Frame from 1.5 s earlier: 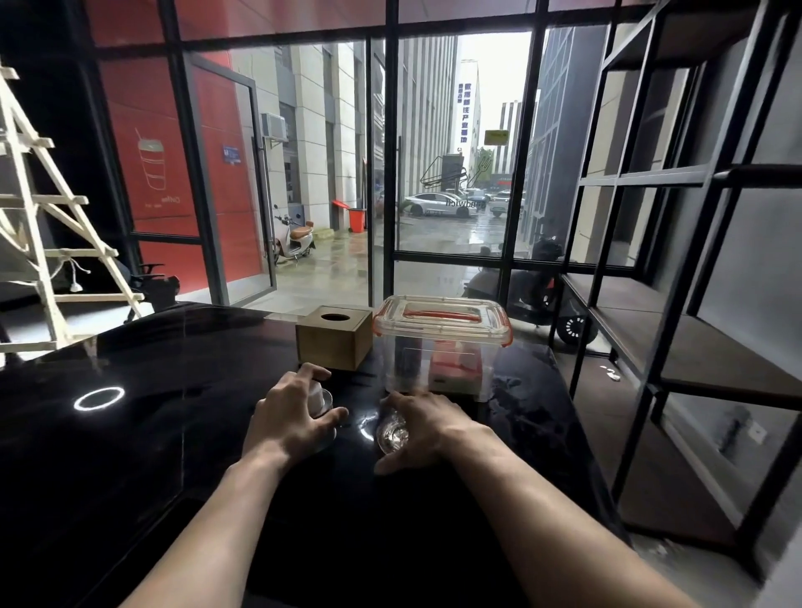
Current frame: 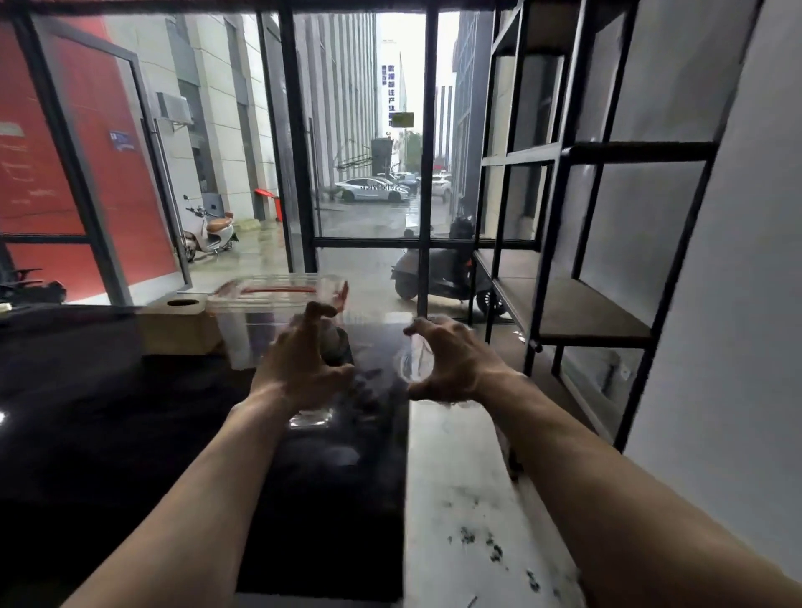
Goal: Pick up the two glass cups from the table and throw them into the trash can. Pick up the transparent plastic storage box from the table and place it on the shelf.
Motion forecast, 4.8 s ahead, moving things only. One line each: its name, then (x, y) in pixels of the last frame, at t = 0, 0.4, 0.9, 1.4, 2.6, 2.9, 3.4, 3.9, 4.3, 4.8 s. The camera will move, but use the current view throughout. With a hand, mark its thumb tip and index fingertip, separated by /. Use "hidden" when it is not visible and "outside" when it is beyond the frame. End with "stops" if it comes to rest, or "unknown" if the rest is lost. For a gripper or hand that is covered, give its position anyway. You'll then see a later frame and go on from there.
greenish glass cup: (331, 350) (516, 370) (475, 491) (445, 606) hidden hidden hidden hidden hidden hidden
clear glass cup: (417, 361) (548, 396) (516, 497) (477, 606) hidden hidden hidden hidden hidden hidden
left hand: (354, 373)/(336, 311) (522, 393)/(504, 342) (487, 510)/(471, 469) outside/(439, 583) (480, 603)/(452, 572) (521, 557)/(488, 527) (561, 595)/(517, 529) (565, 527)/(530, 465) (343, 338)/(310, 300) (233, 274)/(197, 274)
right hand: (403, 395)/(405, 329) (544, 424)/(535, 372) (513, 516)/(507, 474) outside/(471, 582) outside/(473, 576) (520, 561)/(510, 525) (579, 599)/(566, 541) (586, 526)/(573, 465) (446, 381)/(444, 352) (332, 281)/(354, 280)

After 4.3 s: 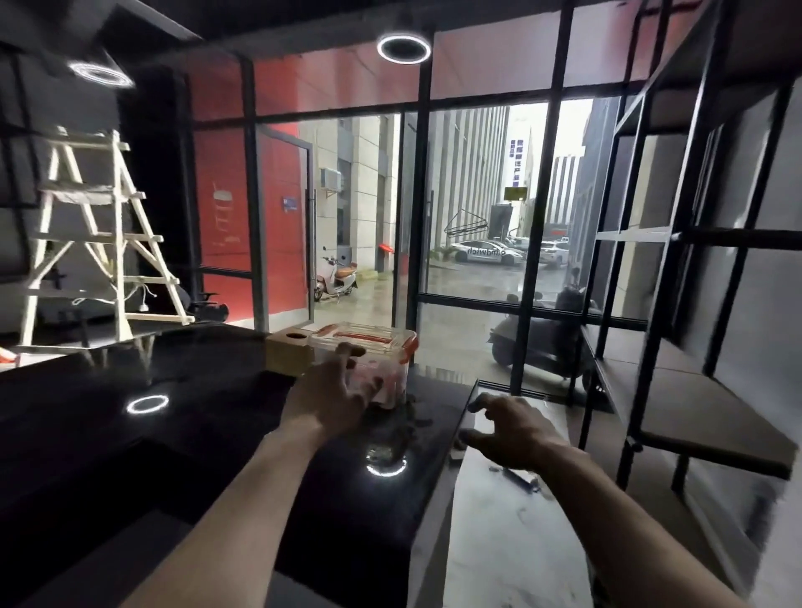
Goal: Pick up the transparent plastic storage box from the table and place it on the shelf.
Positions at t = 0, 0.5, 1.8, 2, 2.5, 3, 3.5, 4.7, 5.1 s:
transparent storage box with orange handle: (365, 362) (365, 362) (631, 487) (668, 518) (654, 503) (593, 394) (563, 359) (603, 334) (644, 353)
left hand: (379, 381)/(364, 349) (325, 321)/(304, 317) (587, 434)/(549, 412) (627, 466)/(582, 435) (616, 458)/(583, 436) (581, 360)/(553, 358) (553, 335)/(534, 333) (587, 316)/(586, 313) (627, 333)/(631, 329)
right hand: (458, 435)/(467, 412) (396, 337)/(417, 338) (723, 461)/(756, 457) (772, 503)/outside (743, 482)/(770, 476) (631, 369)/(646, 370) (590, 338)/(600, 338) (619, 322)/(628, 322) (658, 341)/(667, 344)

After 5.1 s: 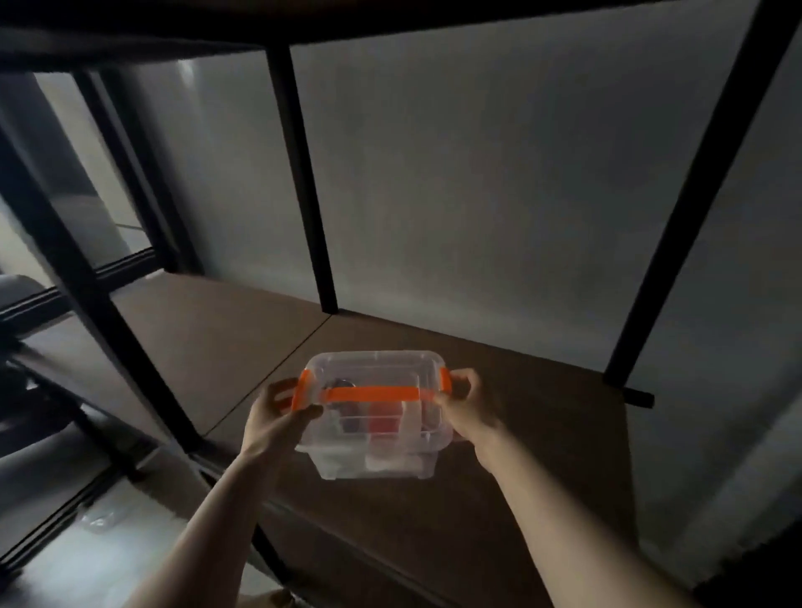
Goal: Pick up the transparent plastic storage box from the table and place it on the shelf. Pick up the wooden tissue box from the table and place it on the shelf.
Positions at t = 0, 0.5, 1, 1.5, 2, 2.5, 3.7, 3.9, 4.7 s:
transparent storage box with orange handle: (373, 414) (396, 433) (406, 450) (403, 447) stops
left hand: (320, 413)/(307, 386) (346, 423)/(340, 392) (356, 436)/(352, 405) (363, 430)/(357, 405) (406, 506)/(420, 419) outside unknown
right hand: (429, 386)/(445, 375) (433, 428)/(455, 420) (441, 451)/(460, 440) (435, 446)/(468, 438) (439, 505)/(489, 458) outside unknown

